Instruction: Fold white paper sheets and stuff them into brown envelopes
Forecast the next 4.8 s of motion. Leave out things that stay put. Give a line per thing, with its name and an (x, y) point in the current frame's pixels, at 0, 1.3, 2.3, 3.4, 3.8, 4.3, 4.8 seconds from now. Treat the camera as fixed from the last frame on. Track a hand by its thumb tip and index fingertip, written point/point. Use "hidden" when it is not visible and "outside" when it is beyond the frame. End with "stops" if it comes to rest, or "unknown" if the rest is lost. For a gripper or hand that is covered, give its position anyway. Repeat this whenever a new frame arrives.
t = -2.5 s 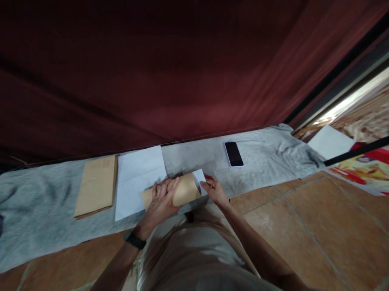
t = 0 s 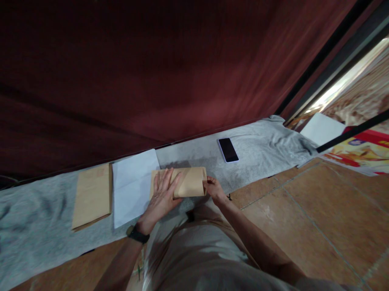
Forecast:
brown envelope: (179, 183) (190, 168) stops
left hand: (180, 195)/(179, 174) (187, 182)/(186, 180) (188, 191)/(192, 185) (189, 177)/(184, 167) (187, 191)/(182, 180) (185, 190)/(182, 180) (185, 187)/(179, 175)

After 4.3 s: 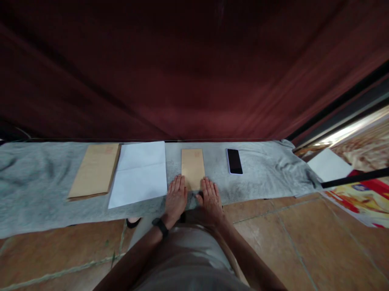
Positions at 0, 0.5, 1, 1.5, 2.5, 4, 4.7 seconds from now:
brown envelope: (193, 168) (193, 167) (195, 166) (212, 160) (219, 161) (221, 160) (213, 164)
left hand: (185, 189)/(184, 178) (185, 185)/(183, 173) (195, 184)/(190, 168) (209, 180)/(207, 180) (214, 178)/(212, 177) (212, 179)/(212, 175) (214, 193)/(215, 183)
right hand: (197, 196)/(201, 181) (192, 200)/(191, 187) (199, 191)/(197, 179) (215, 179)/(214, 185) (221, 185)/(218, 176) (220, 181)/(221, 171) (214, 187)/(213, 175)

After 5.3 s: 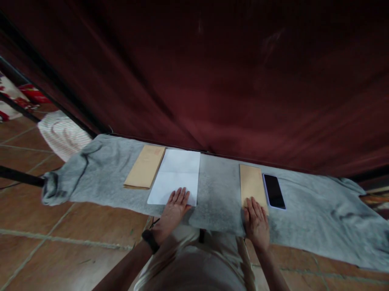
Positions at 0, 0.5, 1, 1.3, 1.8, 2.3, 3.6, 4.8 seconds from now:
white paper sheet: (177, 175) (178, 176) (180, 174) (202, 188) (213, 192) (232, 182) (220, 188) (219, 186)
left hand: (188, 206)/(189, 194) (185, 200)/(186, 202) (182, 196)/(182, 197) (212, 222)/(216, 220) (198, 197)/(195, 189) (209, 192)/(204, 181) (211, 181)/(209, 181) (202, 183)/(202, 171)
right hand: (245, 212)/(247, 200) (246, 212)/(247, 200) (246, 212)/(247, 200) (236, 206)/(233, 198) (232, 203)/(229, 202) (249, 194)/(242, 190) (223, 213)/(219, 203) (223, 211)/(222, 199)

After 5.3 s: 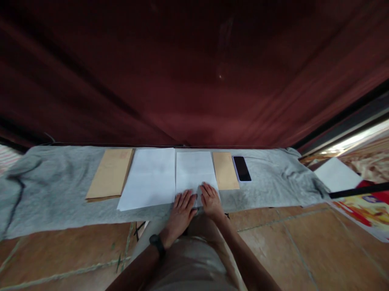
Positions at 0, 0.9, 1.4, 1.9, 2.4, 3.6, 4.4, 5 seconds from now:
left hand: (194, 209)/(197, 197) (194, 208)/(198, 196) (194, 206)/(196, 194) (194, 174)/(195, 165) (192, 174)/(193, 168) (179, 206)/(186, 204) (174, 206)/(187, 202) (173, 202)/(183, 191)
right hand: (203, 196)/(200, 186) (195, 164)/(197, 158) (199, 196)/(196, 187) (199, 199)/(196, 189) (199, 200)/(196, 189) (215, 205)/(209, 201) (215, 204)/(209, 197) (218, 200)/(214, 196)

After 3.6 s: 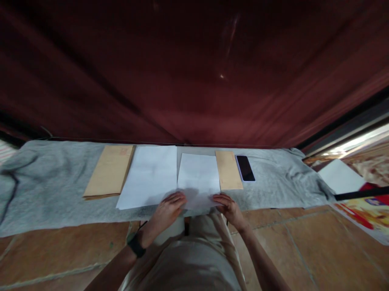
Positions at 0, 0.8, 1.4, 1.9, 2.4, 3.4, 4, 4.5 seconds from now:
left hand: (181, 205)/(188, 203) (176, 206)/(189, 202) (175, 201)/(186, 190) (175, 195)/(185, 179) (174, 188)/(185, 180) (179, 191)/(177, 193) (178, 185)/(177, 187) (178, 183)/(178, 183)
right hand: (218, 205)/(212, 200) (218, 204)/(211, 196) (221, 200)/(217, 196) (221, 198)/(218, 194) (221, 198)/(217, 194) (219, 189)/(218, 193) (215, 180)/(215, 179) (215, 178)/(215, 172)

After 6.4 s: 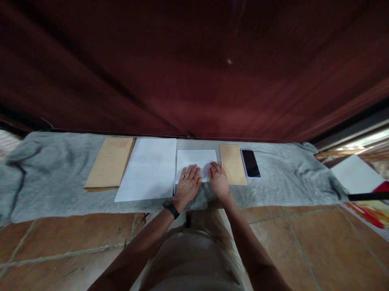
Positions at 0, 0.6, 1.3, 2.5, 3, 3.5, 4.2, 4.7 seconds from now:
left hand: (200, 179)/(200, 170) (200, 174)/(200, 166) (200, 171)/(199, 162) (199, 167)/(199, 159) (197, 176)/(198, 166) (195, 175)/(196, 164) (196, 160)/(191, 151) (193, 172)/(191, 161)
right hand: (210, 171)/(209, 165) (209, 166)/(208, 161) (207, 173)/(207, 166) (206, 170)/(208, 161) (199, 165)/(200, 158) (203, 164)/(205, 155) stops

